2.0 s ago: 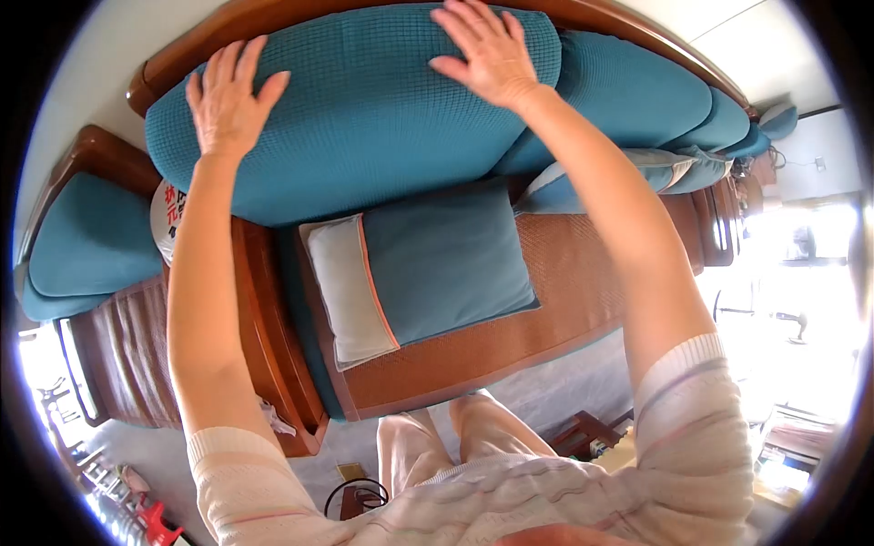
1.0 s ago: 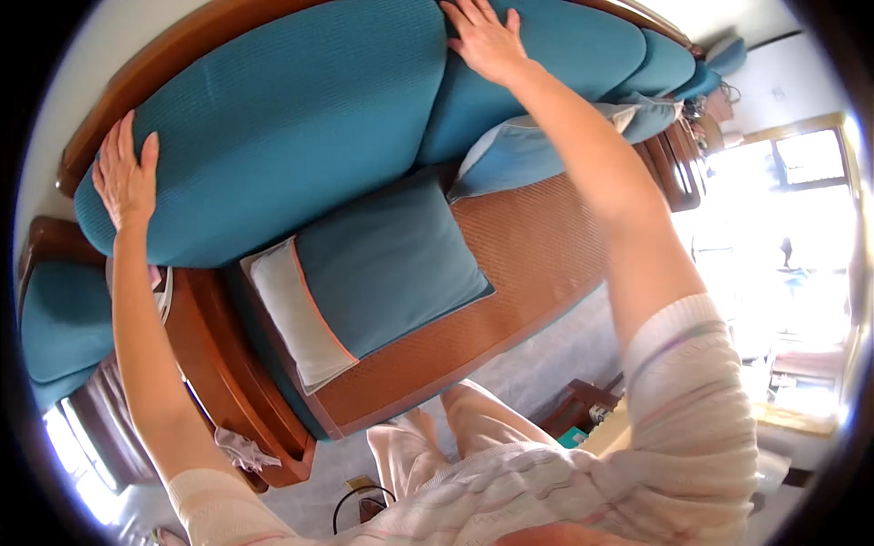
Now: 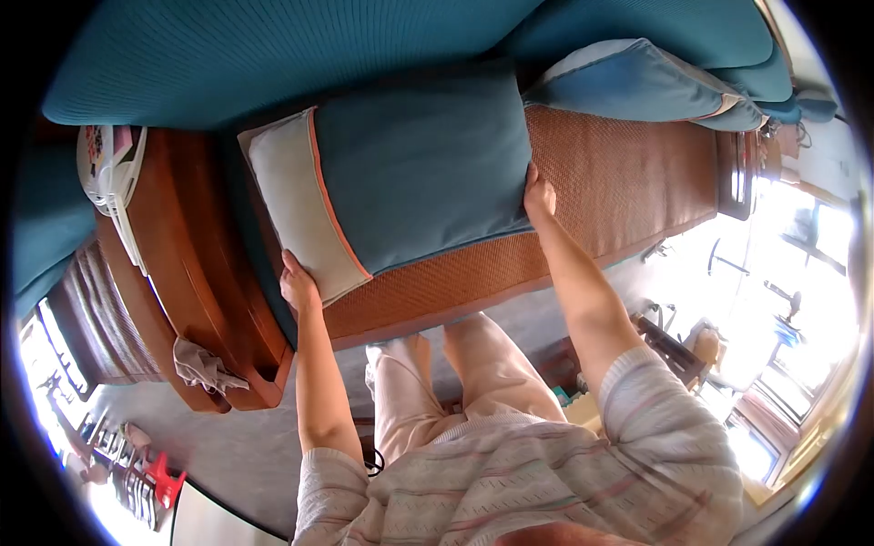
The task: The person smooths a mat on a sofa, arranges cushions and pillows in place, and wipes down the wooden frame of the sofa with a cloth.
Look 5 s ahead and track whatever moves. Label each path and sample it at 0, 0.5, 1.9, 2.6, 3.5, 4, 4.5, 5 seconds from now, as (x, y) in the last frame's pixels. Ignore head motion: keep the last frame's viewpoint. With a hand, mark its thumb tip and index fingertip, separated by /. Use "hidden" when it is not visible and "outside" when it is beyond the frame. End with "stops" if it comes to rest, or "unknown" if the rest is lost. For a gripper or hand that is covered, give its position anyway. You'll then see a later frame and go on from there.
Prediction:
blue and beige pillow with orange stripe: (392, 180) (406, 243) (320, 225) (352, 249) (390, 253) (389, 237) (336, 99) (337, 94)
left hand: (284, 251)/(298, 260) (260, 232)/(265, 245) (38, 204)/(56, 176) (471, 286)/(475, 257) (259, 236)/(241, 244) (225, 218)/(229, 217) (117, 151)/(127, 149) (125, 141)/(136, 136)
right hand: (534, 166)/(534, 181) (544, 152)/(536, 168) (578, 147)/(568, 143) (479, 301)/(477, 298) (480, 138)/(486, 141) (517, 116)/(518, 118) outside/(567, 2) (567, 3)/(554, 7)

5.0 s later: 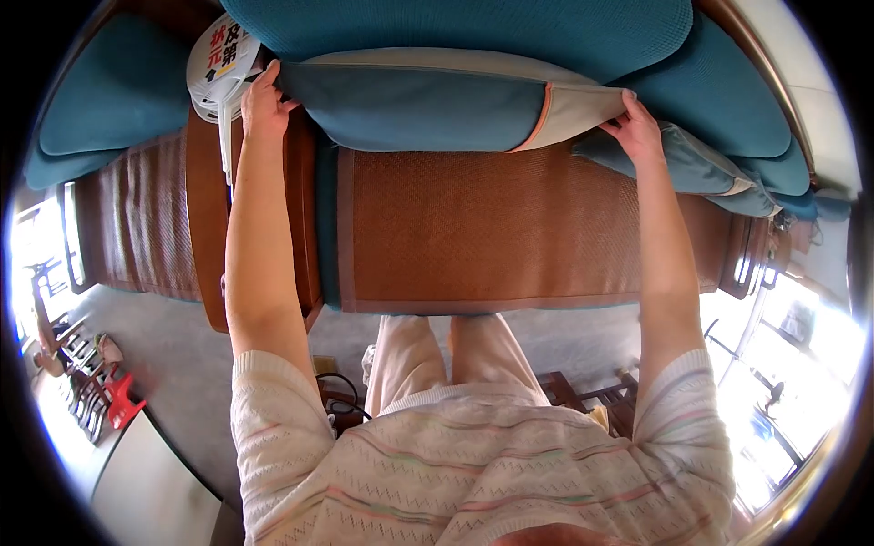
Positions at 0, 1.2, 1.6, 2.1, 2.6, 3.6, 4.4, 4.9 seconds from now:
small gray cleaning cloth: (260, 281) (260, 281) (251, 280) (269, 239) (281, 289) (401, 320) (390, 334) (413, 319)
left hand: (276, 64)/(284, 64) (251, 139)/(240, 126) (263, 292)/(233, 274) (268, 237)/(257, 209) (287, 274)/(272, 254) (392, 315)/(401, 302) (381, 334)/(388, 324) (401, 324)/(408, 313)
right hand: (627, 91)/(618, 90) (650, 140)/(644, 135) (568, 266)/(567, 261) (545, 327)/(544, 321) (568, 378)/(565, 369) (584, 421)/(582, 414) (575, 408)/(573, 400) (592, 403)/(589, 396)

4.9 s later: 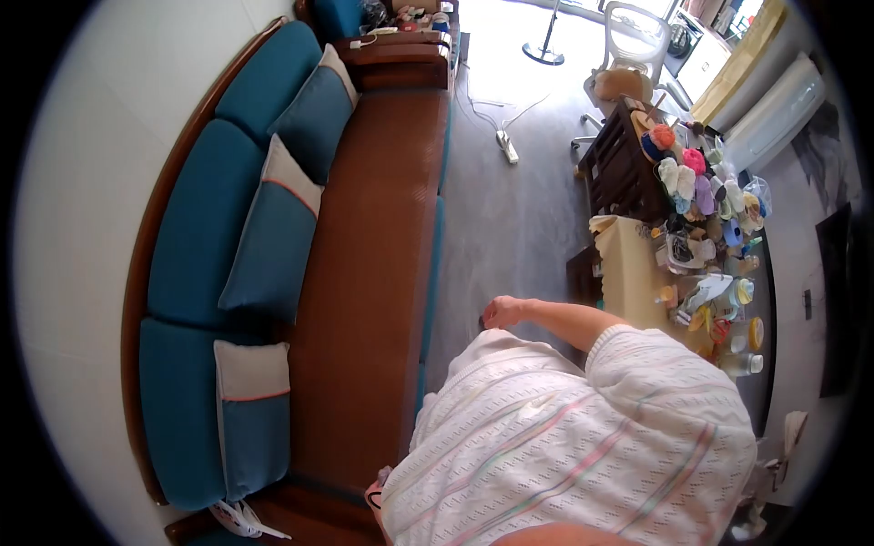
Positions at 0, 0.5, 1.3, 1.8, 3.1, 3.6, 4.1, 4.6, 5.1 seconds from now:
small gray cleaning cloth: (384, 475) (422, 398) (369, 332) (401, 283) (392, 232) (383, 221) stops
left hand: (383, 485)/(382, 476) (411, 416)/(410, 405) (362, 344)/(361, 336) (392, 308)/(393, 305) (381, 261)/(382, 258) (374, 249)/(378, 245) stops
right hand: (488, 326)/(487, 323) (560, 240)/(561, 239) (510, 211)/(511, 213) (507, 150)/(507, 154) (488, 128)/(488, 132) stops

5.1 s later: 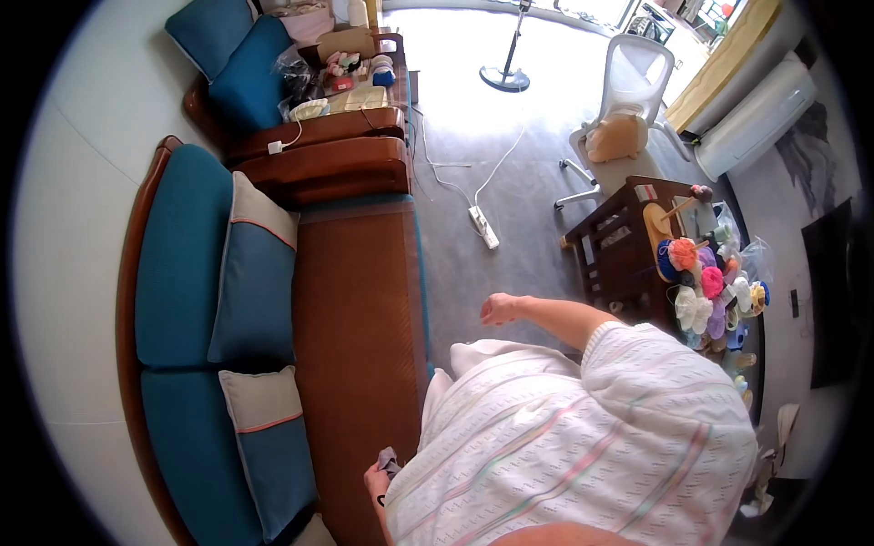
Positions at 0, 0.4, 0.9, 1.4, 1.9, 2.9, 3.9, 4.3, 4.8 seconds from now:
small gray cleaning cloth: (388, 461) (393, 468) (352, 414) (303, 313) (130, 264) (148, 178) (127, 410) (156, 497) (163, 514)
left hand: (383, 472)/(383, 460) (382, 470)/(381, 458) (342, 420)/(338, 403) (294, 315)/(283, 304) (130, 269)/(122, 263) (145, 191)/(143, 180) (131, 420)/(125, 409) (163, 505)/(151, 495) (175, 524)/(161, 513)
right hand: (483, 325)/(484, 320) (481, 328)/(482, 323) (409, 335)/(412, 334) (291, 305)/(298, 311) (294, 174)/(288, 162) (297, 176)/(282, 161) (383, 204)/(382, 199) (351, 316)/(350, 310) (251, 443)/(245, 440)

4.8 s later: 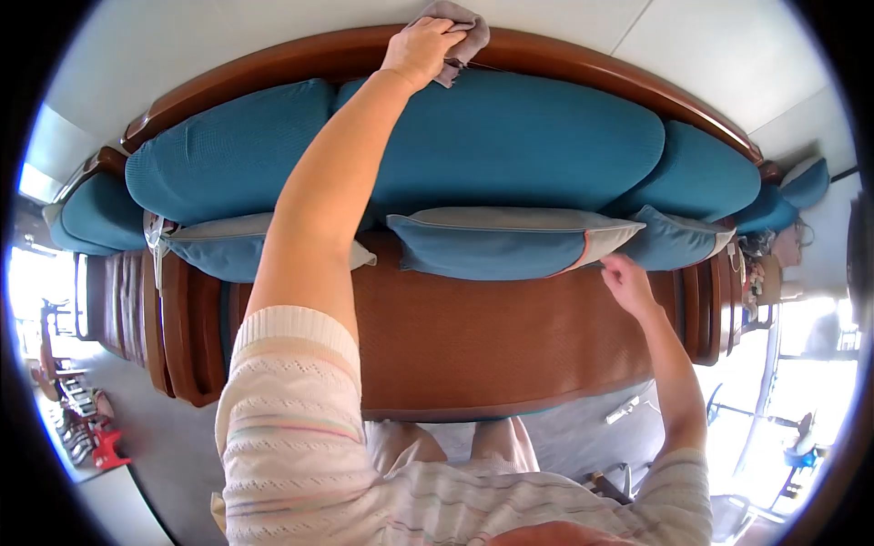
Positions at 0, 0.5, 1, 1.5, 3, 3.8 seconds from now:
small gray cleaning cloth: (460, 37) (246, 66) (240, 66) (142, 125) (177, 377) (149, 386)
left hand: (436, 50)/(461, 32) (234, 80)/(246, 56) (237, 83)/(242, 60) (140, 132)/(143, 115) (172, 370)/(177, 360) (144, 396)/(142, 378)
right hand: (606, 271)/(605, 259) (481, 207)/(481, 194) (299, 63)/(298, 47) (299, 69)/(301, 40) (199, 250)/(195, 234) (155, 381)/(155, 377)

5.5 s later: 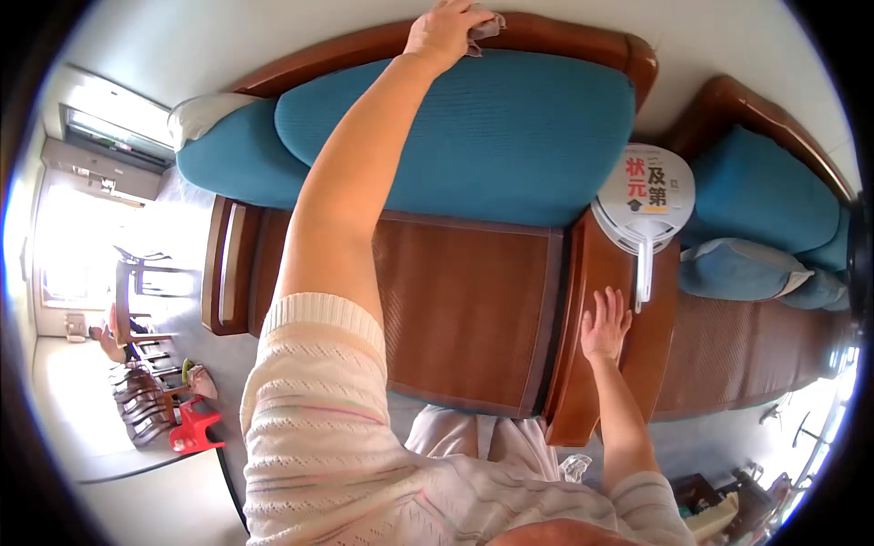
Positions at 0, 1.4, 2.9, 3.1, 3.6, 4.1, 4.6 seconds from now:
small gray cleaning cloth: (482, 29) (262, 76) (178, 127) (170, 159) (179, 247) (393, 476) (541, 433)
left hand: (469, 33)/(481, 20) (250, 83)/(267, 68) (174, 126)/(176, 125) (166, 154)/(168, 151) (169, 241)/(171, 232) (372, 460)/(396, 464) (556, 429)/(565, 422)
right hand: (593, 314)/(603, 293) (295, 70)/(304, 64) (301, 75)/(299, 54) (299, 75)/(297, 55) (243, 200)/(240, 184) (417, 537)/(422, 529) outside

